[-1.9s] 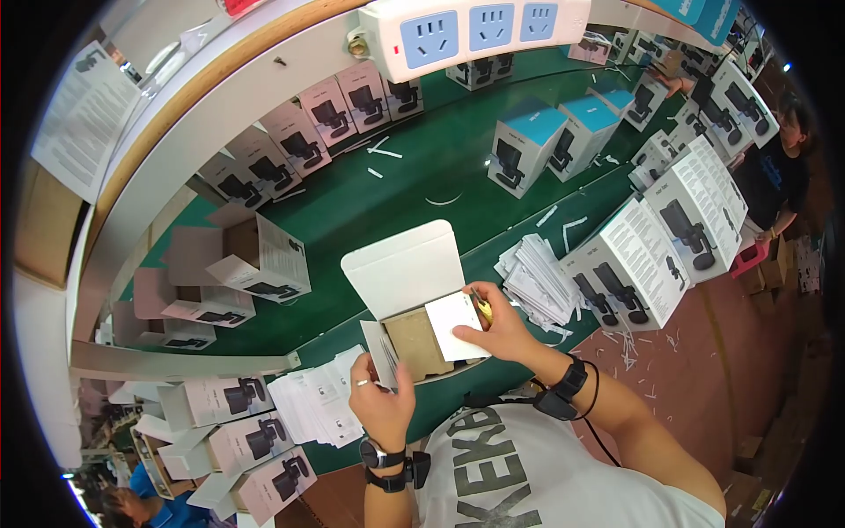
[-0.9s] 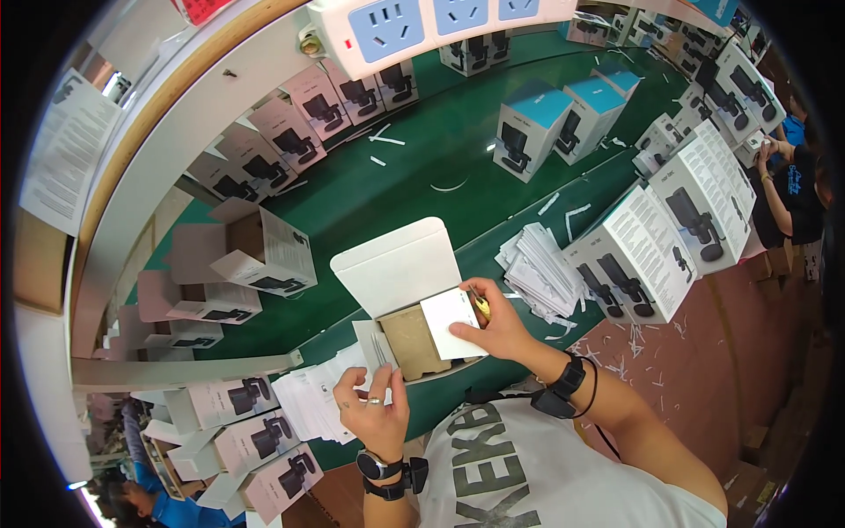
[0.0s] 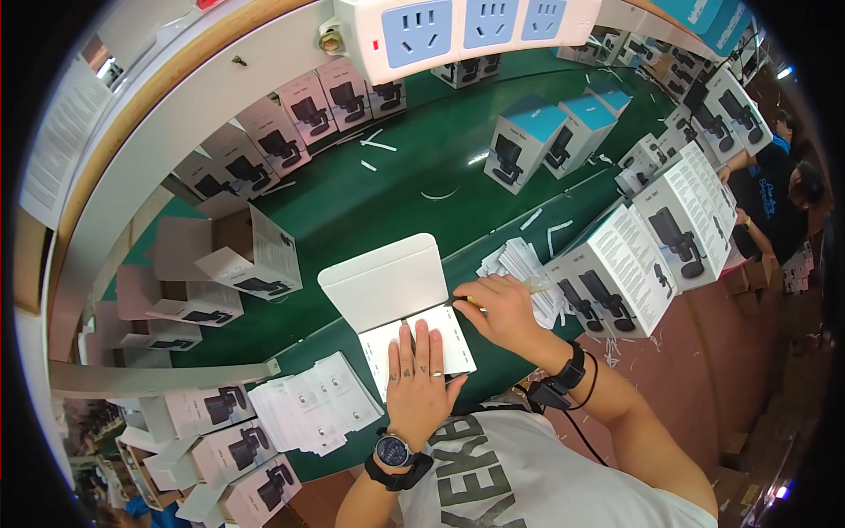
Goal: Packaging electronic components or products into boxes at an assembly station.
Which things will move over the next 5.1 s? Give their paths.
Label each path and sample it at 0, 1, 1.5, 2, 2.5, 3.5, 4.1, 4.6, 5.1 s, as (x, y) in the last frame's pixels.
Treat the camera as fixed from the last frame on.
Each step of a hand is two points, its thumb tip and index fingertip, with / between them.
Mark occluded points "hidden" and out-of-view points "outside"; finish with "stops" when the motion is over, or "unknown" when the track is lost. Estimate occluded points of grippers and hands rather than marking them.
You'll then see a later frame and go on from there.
white product box with blue lid: (417, 346) (419, 349) (415, 347) (414, 345) (418, 344) (406, 365) (416, 349) (418, 347) (423, 339)
small yellow hand tool: (473, 302) (533, 352) (381, 335) (378, 341) (503, 301) (470, 371) (485, 379) (473, 395) (481, 374)
left hand: (464, 379)/(434, 333) (460, 382)/(441, 351) (444, 391)/(444, 360) (448, 392)/(443, 366) (433, 388)/(436, 357) (416, 402)/(371, 365) (401, 405)/(388, 378) (447, 383)/(430, 343) (427, 384)/(425, 340)
right hand: (460, 305)/(463, 299) (529, 366)/(525, 352) (385, 336)/(384, 330) (385, 346)/(382, 338) (471, 318)/(472, 304) (440, 399)/(426, 361) (468, 376)/(460, 352) (466, 392)/(453, 375) (464, 380)/(458, 364)

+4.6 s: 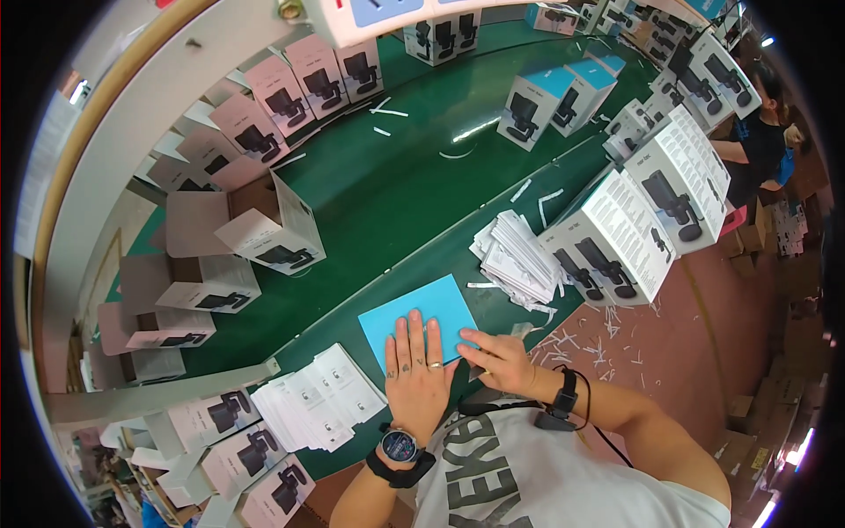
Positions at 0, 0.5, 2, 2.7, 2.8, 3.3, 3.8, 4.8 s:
white product box with blue lid: (420, 327) (448, 304) (496, 127) stops
white product box with blue lid: (272, 226) (272, 226) (309, 232) (416, 316) (423, 322) (421, 336) stops
small yellow hand tool: (481, 371) (487, 349) (524, 326) hidden hidden hidden (498, 336) (480, 293)
white folded instruction leaflet: hidden hidden hidden (338, 388) (341, 383) (327, 438) (376, 369) hidden
left hand: (453, 361)/(431, 321) (432, 363)/(427, 319) (310, 258)/(300, 264) (351, 389)/(329, 392) (351, 386)/(327, 389) (336, 432)/(317, 418) (398, 381)/(340, 354) (462, 370)/(438, 328)
right hand: (473, 368)/(459, 351) (470, 356)/(463, 340) (511, 332)/(509, 321) (449, 321)/(451, 291) (457, 326)/(459, 295) (461, 335)/(462, 301) (477, 349)/(471, 313) (466, 300)/(470, 293)

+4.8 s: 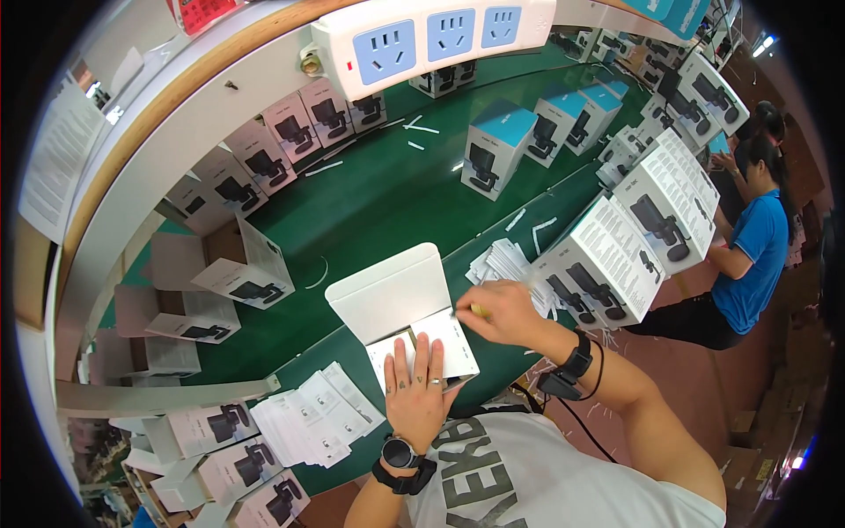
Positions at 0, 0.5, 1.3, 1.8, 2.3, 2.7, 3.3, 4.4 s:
small yellow hand tool: (475, 310) (474, 330) (480, 320) (469, 355) (392, 363) (432, 363) (502, 312) (506, 387)
left hand: (457, 383)/(435, 342) (459, 383)/(435, 342) (463, 385)/(439, 350) (455, 401)/(445, 368) (460, 407)/(452, 378) (436, 397)/(442, 371) (449, 402)/(438, 367) (418, 408)/(402, 388)
right hand: (462, 317)/(466, 310) (457, 349)/(463, 331) (475, 332)/(483, 329) (467, 360)/(463, 347) (397, 366)/(396, 358) (429, 370)/(430, 356) (490, 316)/(475, 298) (488, 386)/(485, 361)

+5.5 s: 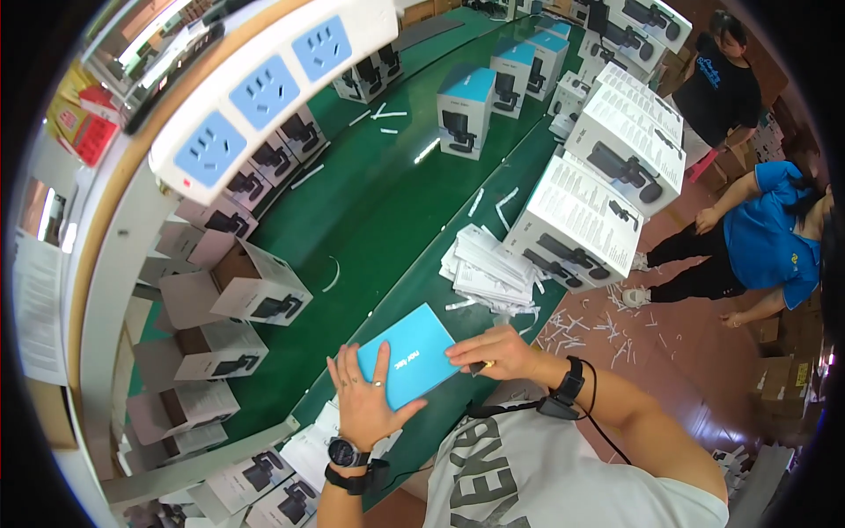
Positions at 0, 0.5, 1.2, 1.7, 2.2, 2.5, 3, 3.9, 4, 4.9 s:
white product box with blue lid: (409, 356) (379, 200) (396, 157) stops
white product box with blue lid: (260, 286) (260, 286) (287, 283) (420, 331) (427, 333) (420, 338) (407, 361) (399, 371) (401, 370) (406, 371)
small yellow hand tool: (483, 366) (512, 331) (483, 332) (487, 339) (492, 347) hidden hidden (450, 345) (448, 335) (437, 317)
white folded instruction leaflet: hidden hidden hidden hidden (320, 464) (337, 455) (362, 420) hidden hidden hidden
left hand: (418, 403)/(382, 348) (390, 220)/(353, 190) (283, 301)/(277, 306) (375, 436)/(365, 436) (336, 451)/(329, 458) (343, 450)/(334, 446) (373, 414)/(347, 414) (425, 396)/(391, 374) (434, 393)/(402, 368) (445, 392)/(408, 365)
right hand: (467, 371)/(454, 364) (495, 333)/(490, 327) (469, 343)/(464, 337) (446, 336)/(445, 312) (456, 327)/(454, 313) (453, 341)/(453, 323) (441, 360)/(434, 326) (432, 362)/(436, 342) (433, 351)/(437, 335) (423, 328)/(429, 321)

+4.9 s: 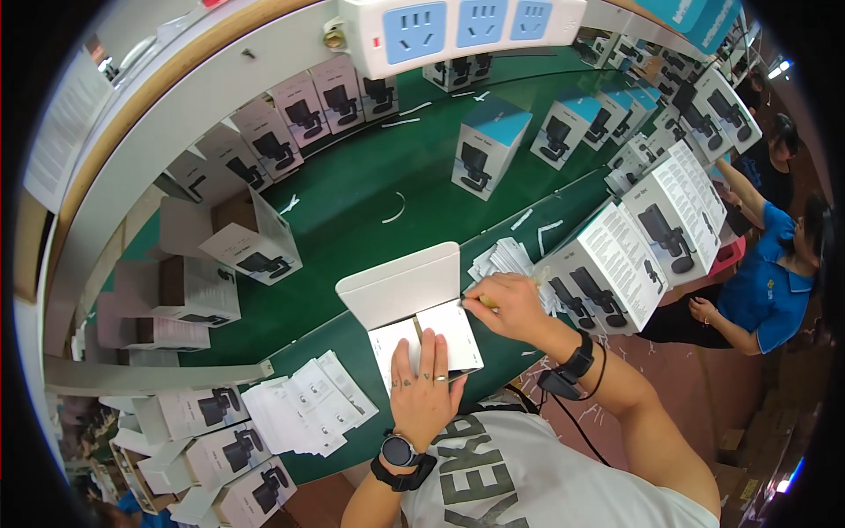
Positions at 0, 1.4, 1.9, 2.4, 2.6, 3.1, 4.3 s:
white product box with blue lid: (425, 346) (420, 346) (401, 348) (402, 358) (405, 359) (399, 352) (411, 362)
small yellow hand tool: (485, 302) (528, 393) (478, 379) (410, 356) (377, 343) (368, 349) (449, 378)
left hand: (459, 377)/(439, 338) (444, 382)/(434, 348) (429, 388)/(425, 362) (443, 391)/(434, 368) (445, 391)/(437, 371) (431, 390)/(424, 375) (386, 403)/(387, 395)
right hand: (467, 308)/(476, 303) (519, 392)/(522, 384) (389, 350)/(385, 337) (388, 342)/(386, 337) (384, 350)/(384, 343) (386, 351)/(378, 337) (430, 396)/(422, 364)

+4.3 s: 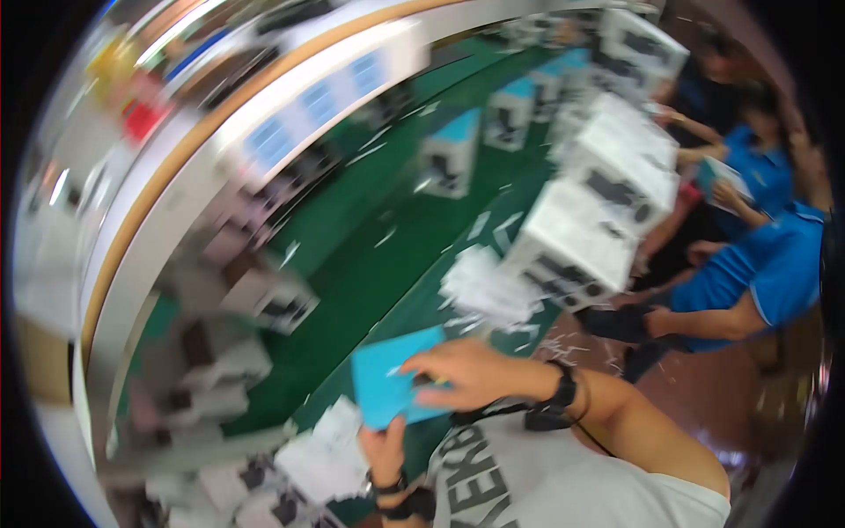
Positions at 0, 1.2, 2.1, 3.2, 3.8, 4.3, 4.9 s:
white product box with blue lid: (401, 378) (407, 367) (401, 371) (412, 195) hidden hidden hidden
white product box with blue lid: (271, 293) (271, 293) (271, 293) (299, 271) (427, 362) (394, 396) (393, 390)
small yellow hand tool: (433, 380) (480, 388) (470, 382) (526, 353) hidden hidden (462, 373)
white folded instruction leaflet: hidden hidden hidden hidden hidden (346, 453) (359, 481)
left hand: (393, 420)/(393, 413) (403, 421)/(388, 402) (416, 412)/(400, 379) (319, 248)/(294, 216) (382, 426)/(367, 406) (357, 445)/(342, 456) (350, 494)/(314, 484)
right hand: (421, 400)/(406, 375) (470, 387)/(456, 368) (462, 388)/(446, 382) (512, 356)/(505, 354) (450, 335)/(444, 310) (430, 376)/(425, 348) (439, 388)/(439, 363)

